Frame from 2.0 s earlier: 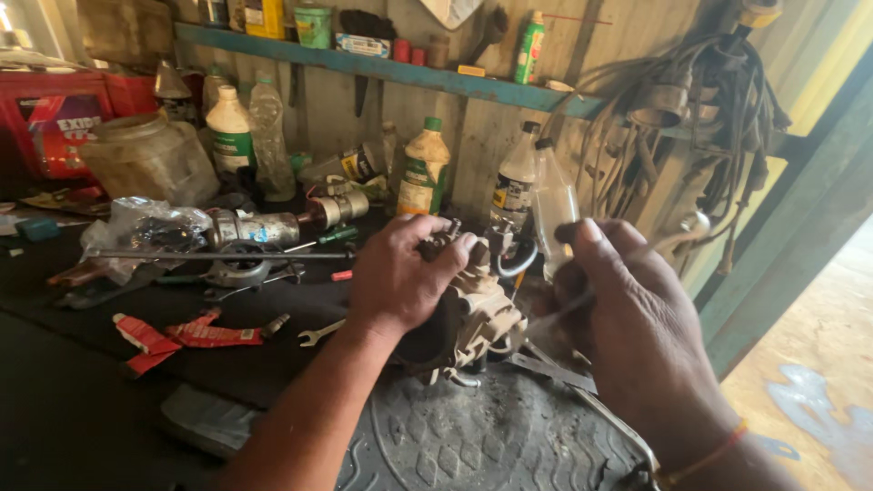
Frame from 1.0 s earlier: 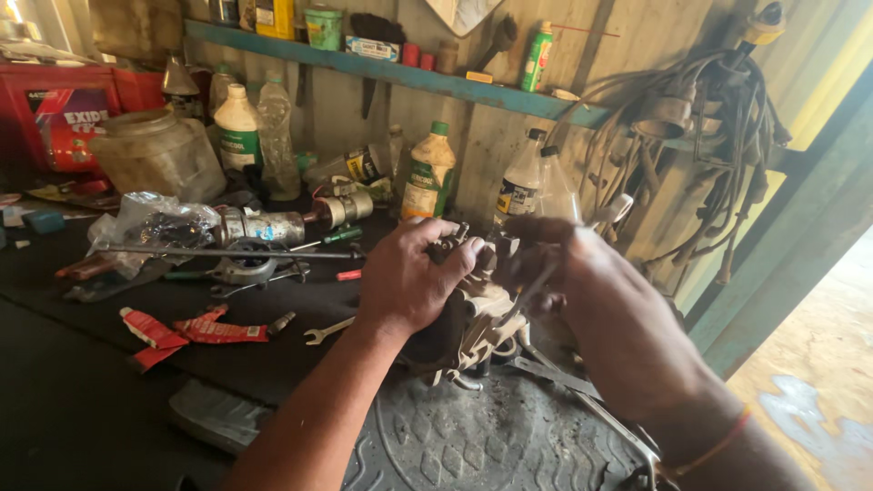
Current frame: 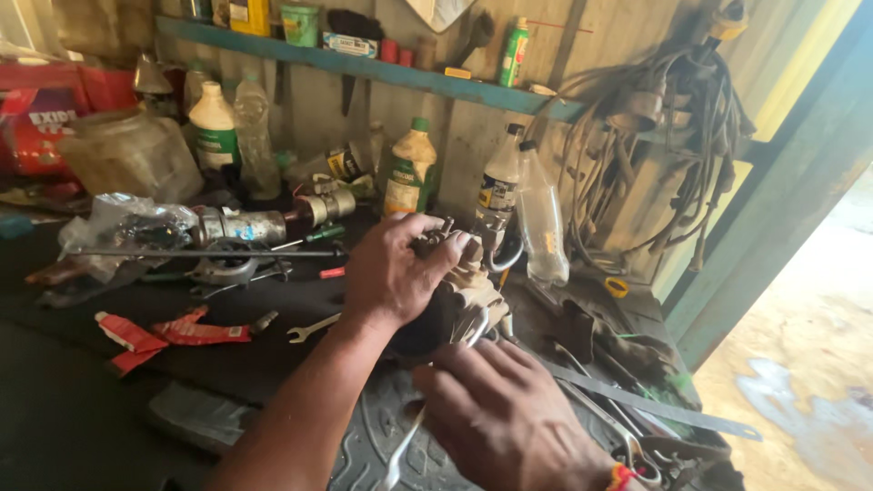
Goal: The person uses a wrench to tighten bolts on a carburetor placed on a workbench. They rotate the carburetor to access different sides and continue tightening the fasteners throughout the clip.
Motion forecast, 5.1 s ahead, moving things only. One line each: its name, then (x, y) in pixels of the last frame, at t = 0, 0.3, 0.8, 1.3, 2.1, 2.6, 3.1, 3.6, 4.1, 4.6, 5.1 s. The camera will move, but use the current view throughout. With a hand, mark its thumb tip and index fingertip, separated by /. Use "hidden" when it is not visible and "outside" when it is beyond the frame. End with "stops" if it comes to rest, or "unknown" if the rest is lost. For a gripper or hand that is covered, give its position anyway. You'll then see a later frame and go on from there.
metal carburetor: (453, 300) (451, 305) (441, 308) (441, 304) (442, 316) (445, 305) (410, 274) (460, 300) (452, 291) (453, 304) (444, 310)
silver ring wrench: (431, 398) (572, 280) (532, 275) (524, 277) (530, 267) (448, 380) (383, 352) (436, 374) (503, 362) (484, 374) (534, 353)
left hand: (465, 241)/(441, 225) (467, 241)/(439, 224) (464, 240)/(438, 227) (463, 236)/(438, 223) (462, 237)/(440, 225) (442, 226)/(427, 232) (325, 216)/(365, 213) (390, 243)/(409, 245) (405, 211)/(401, 194) (462, 222)/(413, 184) (448, 267)/(398, 252)
right hand: (430, 417)/(427, 380) (528, 278)/(520, 311) (524, 269)/(500, 285) (502, 288)/(485, 293) (494, 271)/(492, 270) (389, 490)/(366, 461) (424, 374)/(407, 370) (426, 376)/(413, 362) (495, 338)/(477, 350) (487, 386)/(479, 372) (538, 340)/(526, 343)

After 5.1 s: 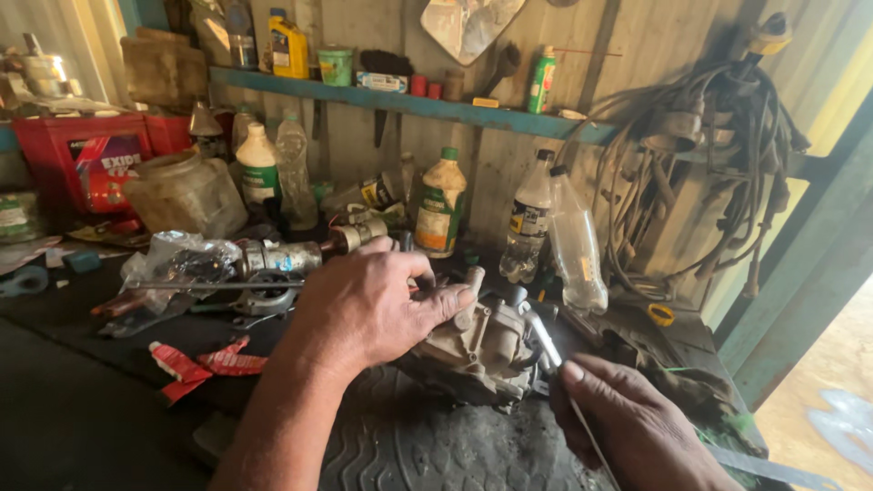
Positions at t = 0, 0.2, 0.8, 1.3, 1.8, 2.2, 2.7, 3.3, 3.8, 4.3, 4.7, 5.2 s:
metal carburetor: (469, 344) (476, 346) (493, 341) (500, 346) (499, 340) (499, 341) (486, 359) (504, 365) (497, 375) (481, 331) (460, 338) (433, 337)
silver ring wrench: (565, 386) (539, 392) (529, 401) (521, 409) (541, 398) (539, 403) (550, 385) (606, 351) (488, 233) (488, 355) (522, 388) (553, 322)
left hand: (471, 301)/(422, 286) (481, 301)/(429, 278) (512, 302)/(450, 291) (520, 300)/(454, 292) (516, 287)/(462, 284) (516, 285)/(463, 285) (500, 280)/(449, 288) (522, 310)/(475, 299) (499, 313)/(477, 302) (498, 286)/(459, 282) (460, 270)/(421, 280) (409, 272)/(383, 283)
right hand: (568, 372)/(557, 374) (546, 364)/(532, 381) (537, 365)/(512, 396) (530, 382)/(507, 415) (503, 433)/(581, 350) (512, 422)/(554, 336) (545, 437)/(554, 345) (618, 361)/(641, 348) (501, 270)/(504, 183) (462, 426)/(431, 392) (552, 461)/(513, 427) (556, 369)/(558, 354)

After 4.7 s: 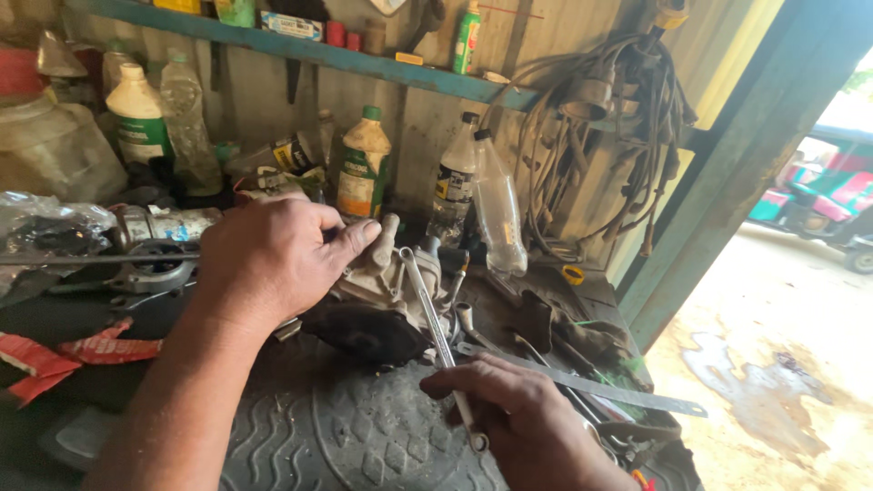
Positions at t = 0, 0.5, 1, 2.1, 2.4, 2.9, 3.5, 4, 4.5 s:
metal carburetor: (379, 303) (352, 304) (367, 318) (414, 321) (416, 318) (411, 320) stops
silver ring wrench: (443, 349) (475, 284) (459, 305) (505, 312) (508, 314) (567, 296) (379, 390) (361, 388) (354, 392)
left hand: (379, 231)/(337, 243) (324, 234)/(295, 248) (313, 283)/(288, 293) (378, 261)/(378, 246) (379, 272)/(380, 259) (377, 271)/(380, 261) (358, 305)/(371, 294) (350, 313)/(372, 309) (348, 306)/(368, 307)
right hand: (471, 416)/(433, 388) (477, 329)/(479, 315) (453, 314)/(441, 323) (492, 327)/(495, 329) (491, 328)/(496, 328) (541, 330)/(523, 332) (369, 432)/(363, 420) (353, 423)/(354, 386) (413, 370)/(404, 341)

